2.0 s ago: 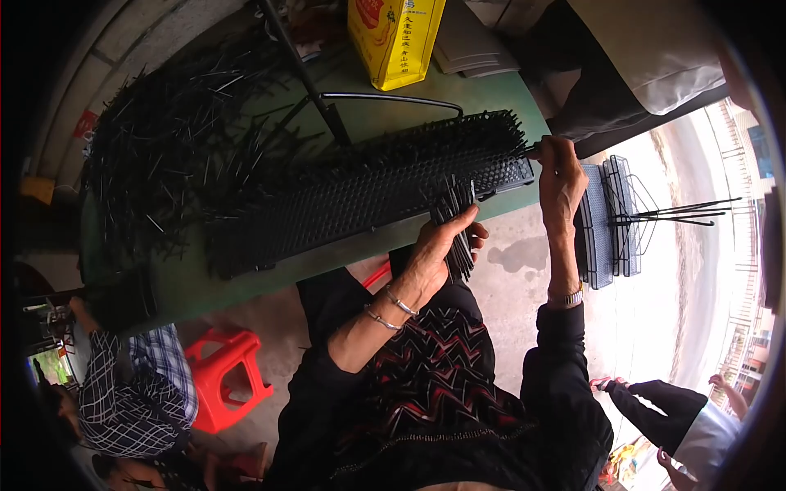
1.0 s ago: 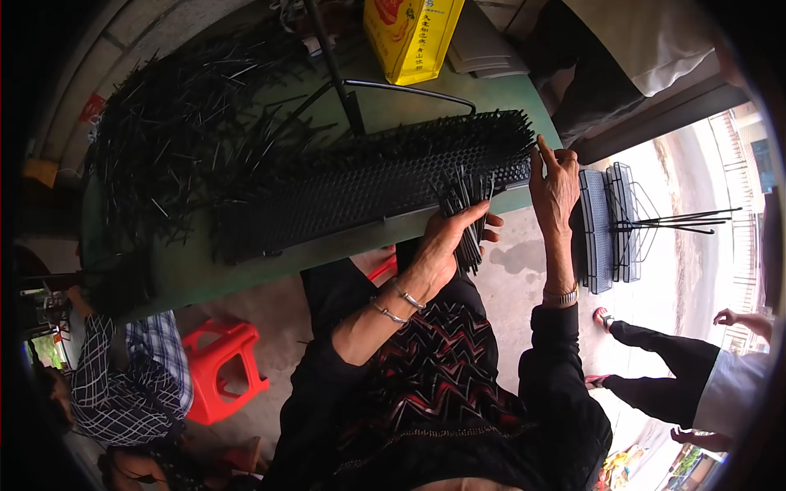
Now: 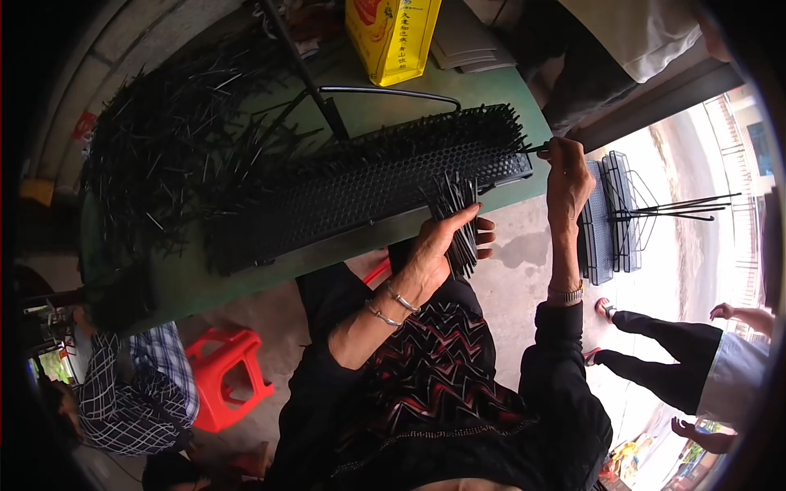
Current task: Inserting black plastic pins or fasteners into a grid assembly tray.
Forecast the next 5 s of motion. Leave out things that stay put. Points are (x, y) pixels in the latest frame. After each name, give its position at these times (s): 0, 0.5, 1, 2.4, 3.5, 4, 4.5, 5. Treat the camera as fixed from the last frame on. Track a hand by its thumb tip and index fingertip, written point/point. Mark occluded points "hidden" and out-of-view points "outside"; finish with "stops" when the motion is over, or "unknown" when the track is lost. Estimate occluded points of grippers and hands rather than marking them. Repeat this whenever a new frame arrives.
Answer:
right hand: (558, 144)/(555, 140) (547, 141)/(545, 136) (526, 138)/(528, 132) (528, 143)/(534, 130) (531, 136)/(532, 136) (528, 130)/(527, 130) (510, 125)/(512, 120) (506, 125)/(510, 114)

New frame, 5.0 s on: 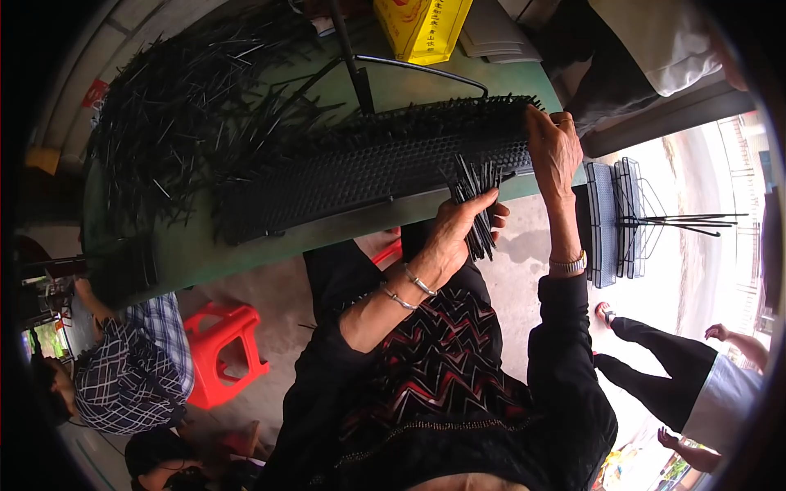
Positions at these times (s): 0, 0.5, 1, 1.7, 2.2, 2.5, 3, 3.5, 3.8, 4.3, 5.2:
few black plastic pins: hidden (500, 188) (539, 152) hidden hidden hidden hidden hidden hidden hidden hidden
black plastic pin: hidden hidden hidden hidden hidden hidden (520, 193) (542, 144) hidden hidden hidden
left hand: (494, 191)/(498, 199) (498, 198)/(503, 204) (488, 187)/(494, 188) (490, 188)/(496, 190) (493, 188)/(499, 192) (493, 186)/(500, 191) (496, 195)/(498, 198) (502, 193)/(506, 198) (507, 200)/(507, 203) (510, 207)/(509, 211) (505, 202)/(506, 208)
right hand: (531, 117)/(535, 107) (509, 178)/(507, 180) (566, 146)/(563, 142) (549, 133)/(549, 127) (537, 130)/(534, 122) (541, 136)/(542, 122) (545, 167)/(541, 169) (559, 139)/(559, 137) (523, 163)/(523, 162) (541, 168)/(535, 172) (565, 143)/(567, 142)

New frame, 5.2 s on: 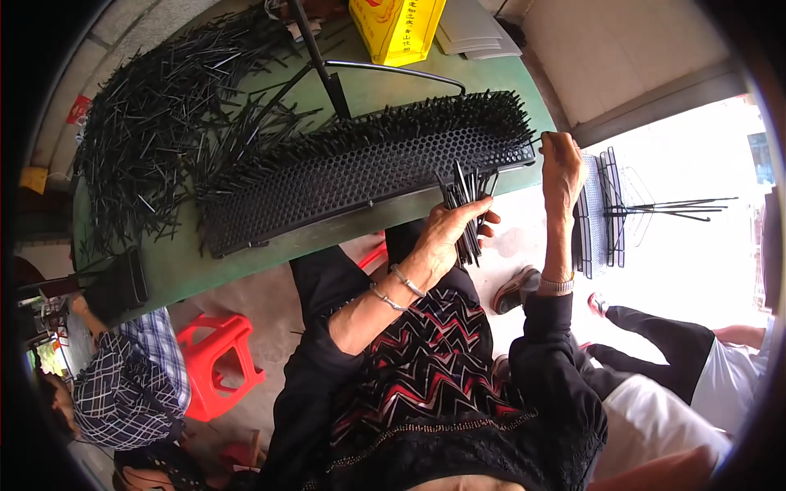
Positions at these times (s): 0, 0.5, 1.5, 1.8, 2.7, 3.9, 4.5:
black plastic pin: hidden (495, 203) (526, 145) hidden hidden hidden hidden
left hand: (488, 199)/(490, 205) (490, 199)/(493, 203) (492, 199)/(497, 205) (489, 199)/(497, 207) (490, 202)/(495, 207) (474, 185)/(482, 186) (472, 188)/(476, 191)
right hand: (547, 137)/(549, 135) (512, 181)/(508, 179) (549, 143)/(551, 143) (531, 151)/(537, 153) (544, 137)/(550, 139) (558, 149)/(555, 145) (528, 133)/(531, 130)

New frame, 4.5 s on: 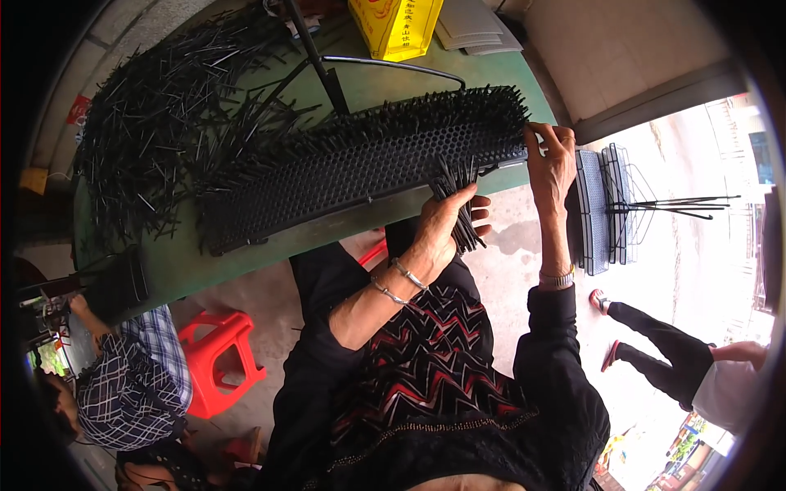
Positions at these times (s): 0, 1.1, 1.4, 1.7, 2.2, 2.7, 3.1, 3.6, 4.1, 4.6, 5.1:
few black plastic pins: hidden hidden hidden hidden (483, 183) (485, 190) (482, 187) (518, 137) hidden hidden hidden
left hand: (473, 185)/(476, 189) (480, 194)/(483, 199) (483, 193)/(485, 208) (485, 196)/(488, 205) (479, 190)/(484, 193) (476, 195)/(483, 198) (476, 199)/(483, 198) (463, 184)/(471, 186) stops
right hand: (529, 131)/(532, 127) (566, 141)/(563, 136) (540, 145)/(542, 139) (505, 163)/(500, 157) (493, 165)/(493, 170) (495, 167)/(491, 170) (494, 169)/(492, 173) (540, 121)/(538, 121) (532, 117)/(533, 117) (511, 113)/(513, 111) (515, 117)/(518, 107)

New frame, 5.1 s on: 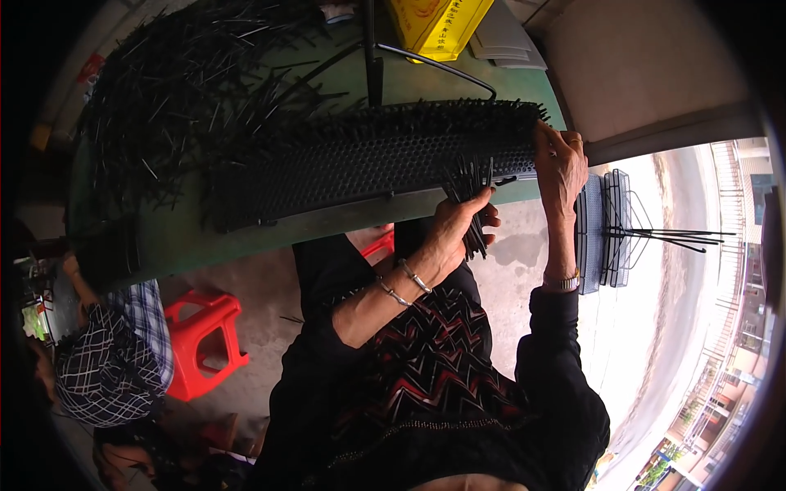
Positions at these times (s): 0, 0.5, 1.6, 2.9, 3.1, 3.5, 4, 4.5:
few black plastic pins: hidden hidden hidden hidden hidden (502, 199) (533, 175) (545, 161)
left hand: (487, 188)/(494, 195) (494, 195)/(500, 201) (482, 190)/(490, 193) (494, 196)/(500, 205) (500, 205)/(505, 210) (497, 204)/(503, 210) (481, 195)/(485, 200) (479, 195)/(482, 203)
right hand: (539, 132)/(542, 123) (503, 169)/(502, 164) (572, 148)/(571, 144) (543, 154)/(546, 140) (509, 182)/(505, 182) (512, 185)/(508, 186) (573, 170)/(571, 165) (573, 151)/(571, 148)

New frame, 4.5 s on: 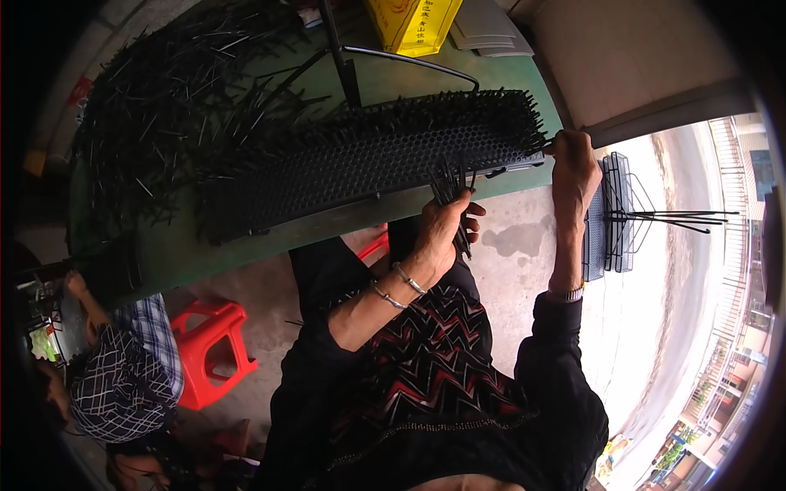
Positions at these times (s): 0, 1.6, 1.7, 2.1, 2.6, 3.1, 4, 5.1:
few black plastic pins: hidden hidden hidden hidden (489, 188) (521, 146) hidden hidden
left hand: (468, 189)/(473, 197) (472, 189)/(479, 198) (474, 189)/(479, 200) (479, 189)/(485, 202) (487, 200)/(494, 206) (471, 183)/(481, 185) (471, 183)/(477, 191) (479, 184)/(486, 193)
right hand: (564, 137)/(562, 134) (542, 144)/(543, 134) (544, 144)/(545, 134) (527, 155)/(533, 142) (505, 161)/(500, 167) (546, 132)/(543, 128) (529, 113)/(528, 109) (516, 139)/(515, 129)

